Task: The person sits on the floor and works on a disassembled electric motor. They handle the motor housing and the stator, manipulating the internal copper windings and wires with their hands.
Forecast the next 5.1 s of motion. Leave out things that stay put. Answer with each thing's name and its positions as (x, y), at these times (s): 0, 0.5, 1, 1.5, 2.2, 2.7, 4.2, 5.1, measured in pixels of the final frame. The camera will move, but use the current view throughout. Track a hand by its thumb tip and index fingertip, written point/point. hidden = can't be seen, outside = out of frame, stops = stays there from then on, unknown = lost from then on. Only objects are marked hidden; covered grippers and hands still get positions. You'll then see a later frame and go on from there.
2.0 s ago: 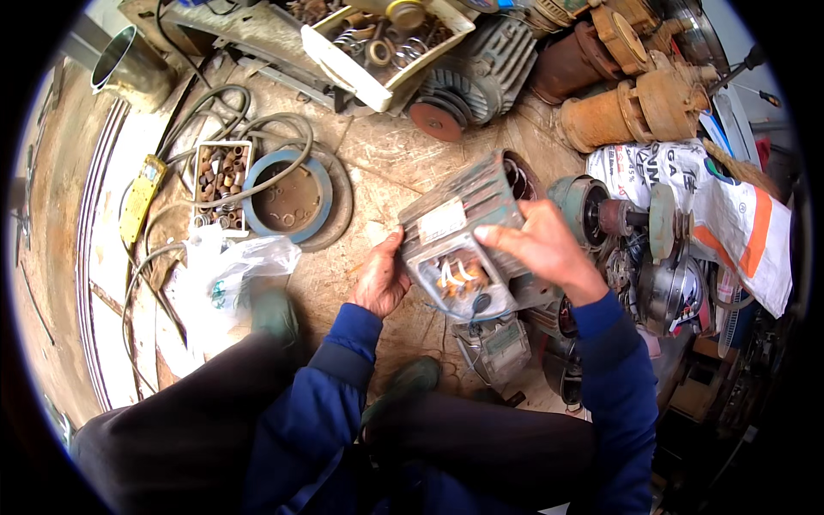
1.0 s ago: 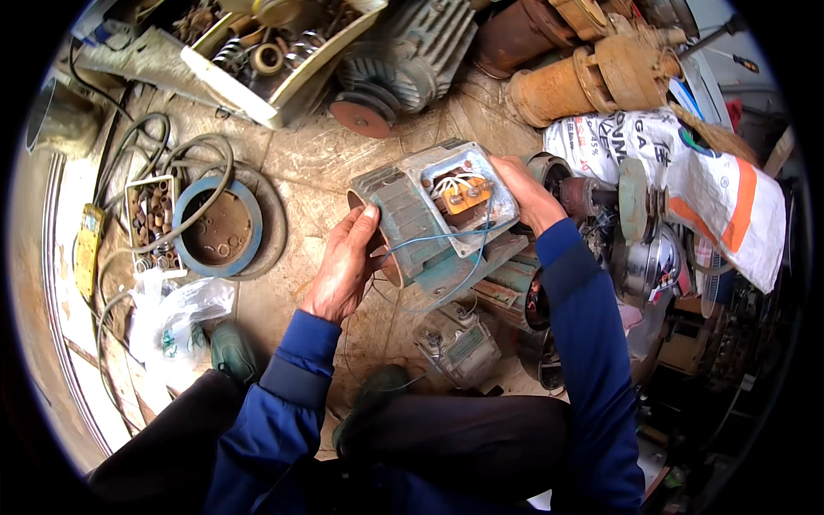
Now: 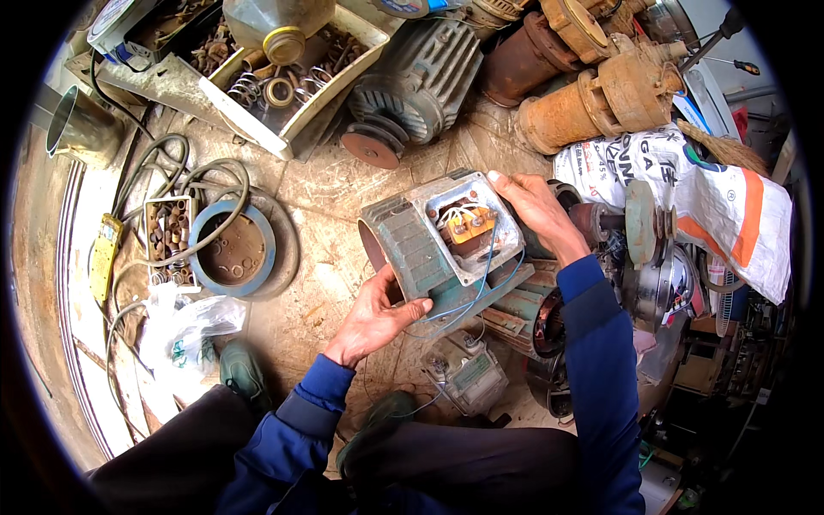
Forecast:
left hand: (432, 300)/(426, 266) (423, 287)/(425, 265) (409, 293)/(403, 265) (413, 301)/(405, 269) (440, 299)/(433, 259) (449, 315)/(439, 280) (385, 287)/(390, 289) (154, 305)/(144, 280)
right hand: (492, 173)/(493, 194) (476, 176)/(492, 201) (472, 183)/(488, 207) (470, 191)/(482, 199) (480, 188)/(487, 195) (491, 179)/(512, 177) (474, 226)/(502, 192) (412, 257)/(418, 238)

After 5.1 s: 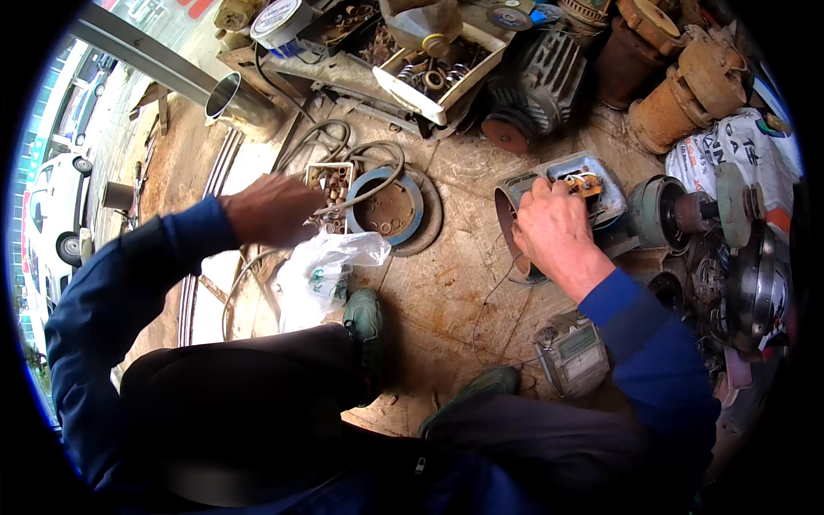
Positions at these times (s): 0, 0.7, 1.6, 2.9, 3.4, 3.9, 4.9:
round blue-rimmed metal dish: (384, 206) (384, 206) (421, 188) (486, 12) stops
small white box of bushings and springs: (330, 193) (330, 193) (330, 193) (330, 193) (330, 193) (325, 206) (366, 276)
left hand: (310, 231)/(305, 214) (356, 267)/(351, 251) (382, 255)/(398, 235) (314, 58)/(309, 70) (302, 220)/(305, 218) (306, 223)/(308, 216) (336, 283)/(347, 277)
right hand: (532, 223)/(538, 208) (527, 233)/(538, 220) (527, 232)/(534, 221) (534, 230)/(541, 222) (520, 242)/(540, 225) (519, 237)/(534, 227) (515, 217)/(536, 216)

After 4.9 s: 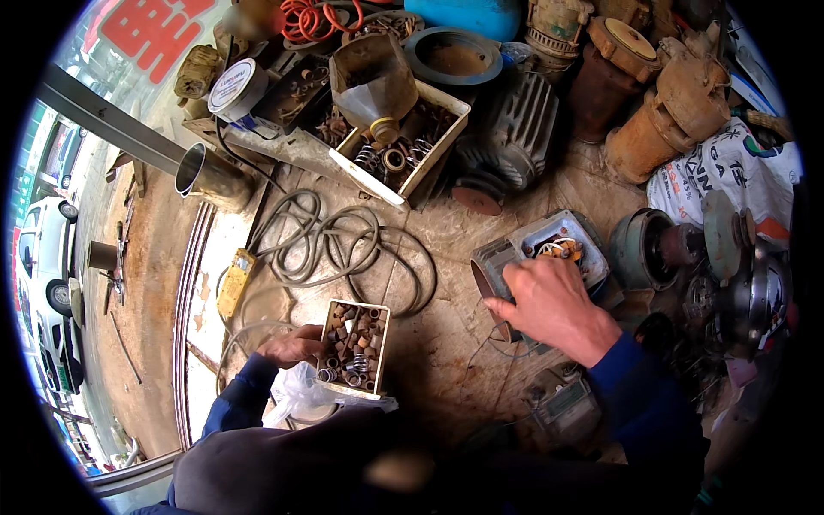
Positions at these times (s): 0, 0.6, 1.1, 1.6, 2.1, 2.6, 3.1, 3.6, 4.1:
round blue-rimmed metal dish: (452, 57) (458, 58) (566, 72) (614, 100) (598, 87) (462, 38) hidden hidden hidden
small white box of bushings and springs: (353, 346) (302, 253) outside (460, 44) (468, 77) stops
left hand: (323, 352)/(334, 344) (231, 289)/(267, 251) (328, 40)/(343, 30) (382, 52)/(394, 43) (418, 29)/(411, 28) (348, 77)/(357, 56) (454, 297)/(459, 291) (476, 264)/(476, 245) (480, 267)/(490, 253)
right hand: (499, 290)/(521, 286) (475, 76)/(482, 84) (589, 86)/(587, 97) (634, 116)/(630, 125) (622, 105)/(620, 114) (493, 46)/(489, 55) (605, 195)/(609, 200) (585, 335)/(595, 316) (571, 348)/(579, 320)

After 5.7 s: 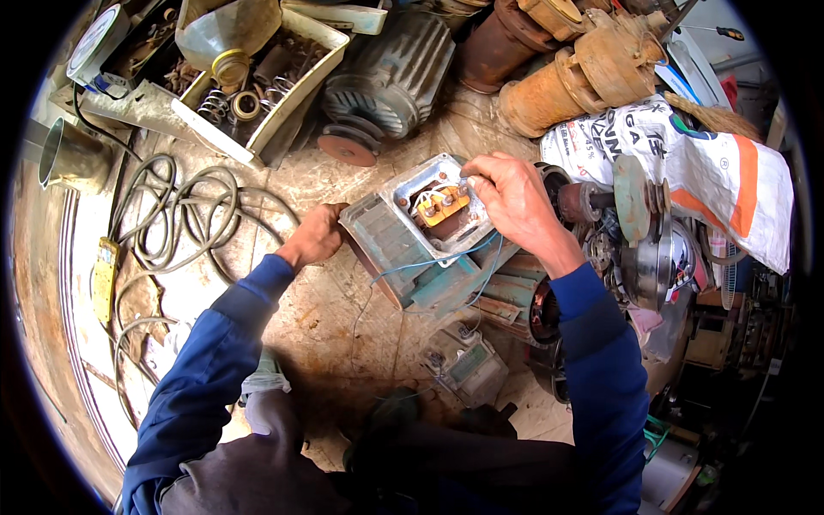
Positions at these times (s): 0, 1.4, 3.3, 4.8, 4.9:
grey-green motor housing with open terminal box: (422, 234) (426, 239) (396, 288) (407, 283) (406, 283)
left hand: (347, 233)/(362, 220) (352, 236)/(367, 223) (300, 295)/(330, 242) (357, 286)/(368, 249) (359, 286)/(369, 249)
right hand: (478, 182)/(473, 176) (481, 191)/(483, 185) (451, 257)/(459, 261) (455, 236)/(464, 261) (455, 235)/(464, 260)

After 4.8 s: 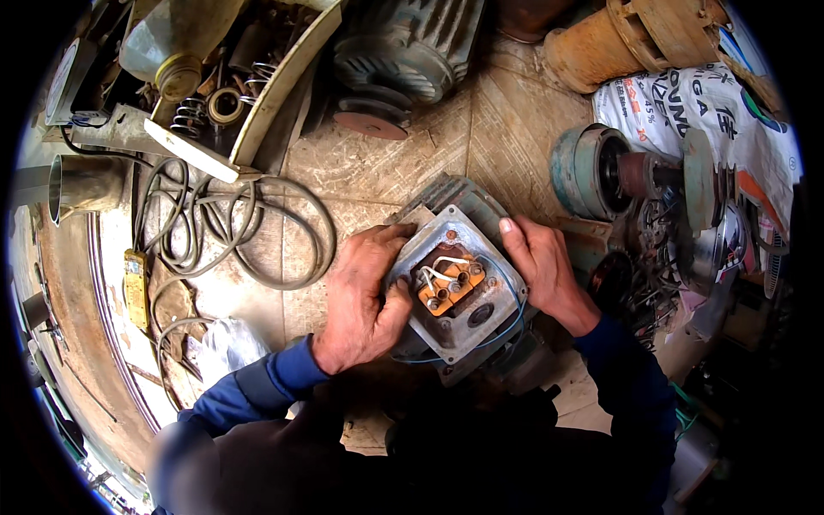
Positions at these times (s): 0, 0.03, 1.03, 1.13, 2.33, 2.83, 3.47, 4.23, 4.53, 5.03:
left hand: (394, 286)/(405, 243) (396, 285)/(406, 243) (407, 289)/(410, 244) (406, 289)/(412, 246) (418, 273)/(435, 214) (417, 274)/(437, 265) (420, 267)/(429, 254) (414, 265)/(443, 251) (439, 263)/(446, 263) (444, 261)/(440, 252)

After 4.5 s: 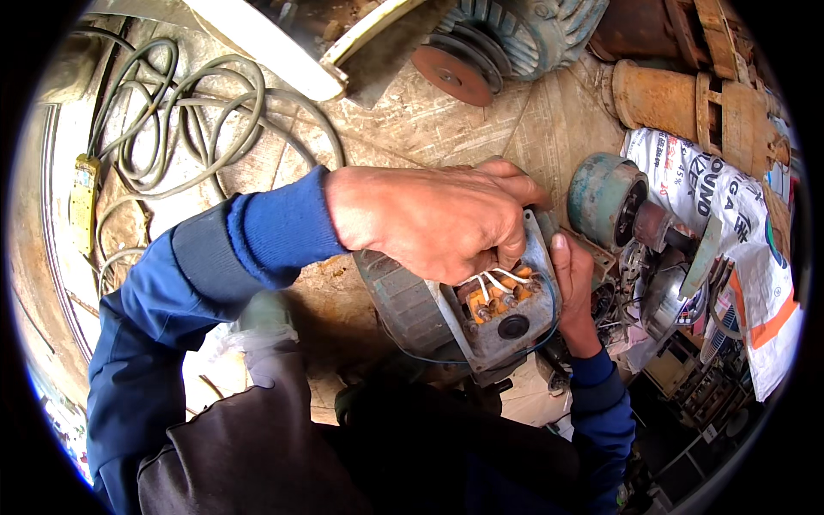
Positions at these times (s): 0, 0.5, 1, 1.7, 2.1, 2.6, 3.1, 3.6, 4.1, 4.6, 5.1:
left hand: (487, 264)/(491, 263) (491, 261)/(486, 250) (495, 264)/(493, 255) (489, 259)/(488, 256) (492, 262)/(490, 257) (499, 268)/(485, 265) (483, 267)/(480, 255) (467, 257)/(489, 255) (465, 261)/(472, 262) (408, 207)/(458, 190) (364, 259)/(419, 196)

